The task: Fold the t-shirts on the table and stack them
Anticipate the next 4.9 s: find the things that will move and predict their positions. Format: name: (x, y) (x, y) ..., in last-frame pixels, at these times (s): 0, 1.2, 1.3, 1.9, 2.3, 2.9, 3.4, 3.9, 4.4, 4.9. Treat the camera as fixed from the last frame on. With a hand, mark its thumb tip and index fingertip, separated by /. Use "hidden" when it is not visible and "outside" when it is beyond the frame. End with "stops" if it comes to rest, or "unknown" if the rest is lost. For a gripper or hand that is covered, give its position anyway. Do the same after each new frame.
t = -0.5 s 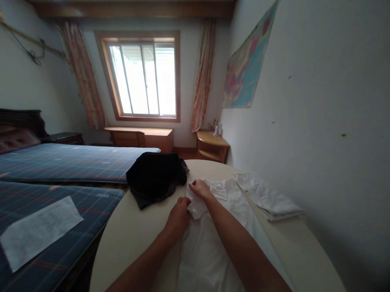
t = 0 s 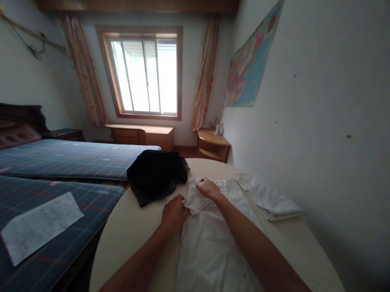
white t-shirt: (210, 239) (207, 240) (207, 240) (205, 239) (213, 239) (232, 240) (219, 231) (217, 221) (225, 228) (226, 232)
left hand: (185, 208)/(184, 201) (184, 208)/(189, 203) (184, 207)/(189, 203) (186, 205)/(187, 202) (198, 209)/(198, 204) (223, 233)/(220, 209) (215, 213)/(212, 197) (199, 224)/(195, 214) (218, 254)/(217, 227) (221, 291)/(230, 267)
right hand: (197, 185)/(201, 182) (188, 193)/(189, 185) (188, 193)/(189, 184) (187, 196)/(189, 185) (197, 188)/(195, 181) (221, 196)/(216, 189) (213, 197)/(213, 189) (212, 184)/(213, 179) (221, 228)/(217, 209) (223, 231)/(215, 215)

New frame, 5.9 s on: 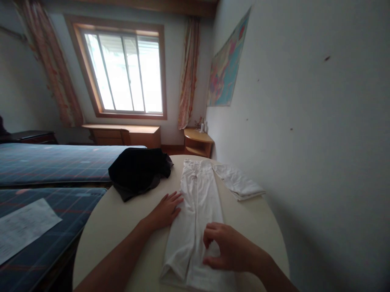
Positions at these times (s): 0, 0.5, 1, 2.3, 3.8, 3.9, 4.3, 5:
left hand: (178, 209)/(185, 200) (184, 213)/(190, 204) (185, 216)/(191, 206) (184, 219)/(191, 209) (196, 241)/(199, 245) (196, 244)/(201, 244) (197, 255)/(208, 224) unknown
right hand: (208, 265)/(207, 250) outside/(222, 282) outside outside (196, 181)/(194, 181) (195, 181)/(195, 179) (195, 184)/(195, 180) (216, 185)/(217, 185)

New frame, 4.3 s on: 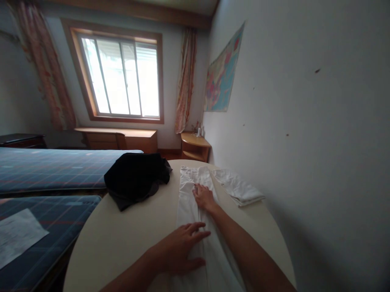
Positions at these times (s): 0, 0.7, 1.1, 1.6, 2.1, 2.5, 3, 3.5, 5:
white t-shirt: (196, 216) (205, 217) (205, 217) (204, 217) (198, 213) (196, 223) (198, 213) (199, 204) (201, 204)
right hand: (195, 190)/(195, 185) (217, 191)/(217, 191) (215, 190)/(217, 191) (213, 187)/(212, 185) (196, 185)/(198, 186) (191, 212)/(193, 200) (189, 197)/(192, 188) (203, 243)/(198, 219) (222, 254)/(208, 235)

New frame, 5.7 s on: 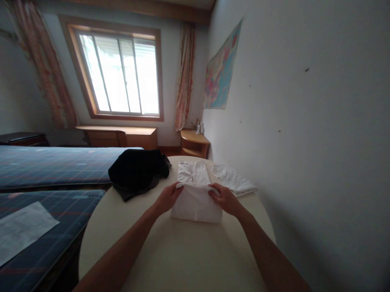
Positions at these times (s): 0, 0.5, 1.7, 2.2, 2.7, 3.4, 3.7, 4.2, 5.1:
white t-shirt: (196, 193) (195, 190) (197, 229) (197, 216) (195, 209) (194, 211) (195, 217) (194, 228) (195, 226)
left hand: (183, 187)/(185, 190) (188, 217)/(193, 200) (178, 248)/(185, 242) (183, 178)/(186, 179) (181, 175)/(185, 171) (185, 183)/(186, 176) (186, 190)/(185, 182) (176, 192)/(175, 181) (178, 187)/(178, 186)
right hand: (210, 192)/(206, 189) (196, 218)/(192, 202) (216, 246)/(214, 244) (209, 181)/(207, 182) (202, 175)/(200, 173) (196, 179)/(195, 174) (190, 192)/(193, 182) (208, 191)/(208, 186) (209, 187)/(211, 185)

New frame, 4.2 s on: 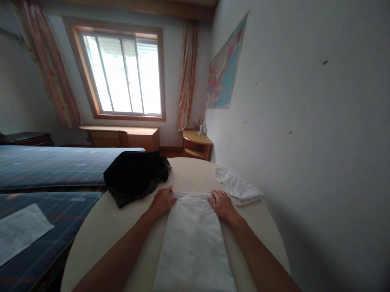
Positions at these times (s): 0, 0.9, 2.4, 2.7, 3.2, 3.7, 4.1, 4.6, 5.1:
white t-shirt: (194, 239) (194, 238) (191, 247) (193, 244) (191, 237) (192, 254) (211, 234) (229, 182) (234, 186)
left hand: (174, 198)/(174, 186) (177, 194)/(177, 192) (164, 234)/(164, 233) (188, 216)/(193, 206) (183, 212)/(183, 203) (187, 211)/(187, 205) (183, 207)/(185, 200) (186, 218)/(186, 206) (187, 218)/(187, 206)
right hand: (209, 198)/(210, 192) (211, 193)/(212, 191) (224, 263)/(224, 251) (202, 211)/(201, 206) (195, 225)/(197, 209) (197, 218)/(199, 214) (209, 202)/(209, 201) (223, 166)/(226, 164) (229, 175)/(232, 172)

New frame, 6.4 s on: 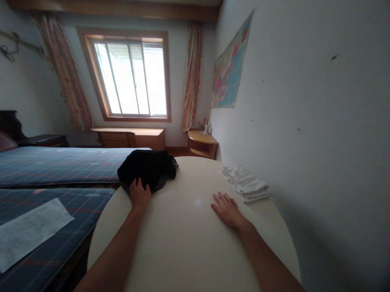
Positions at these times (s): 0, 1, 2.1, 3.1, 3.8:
black t-shirt with pink lettering: (146, 170) (177, 186) (203, 201) (192, 203) (192, 229)
left hand: (146, 184)/(140, 177) (178, 200)/(177, 181) (191, 207)/(196, 195) (165, 181)/(162, 176) (189, 210)/(193, 186)

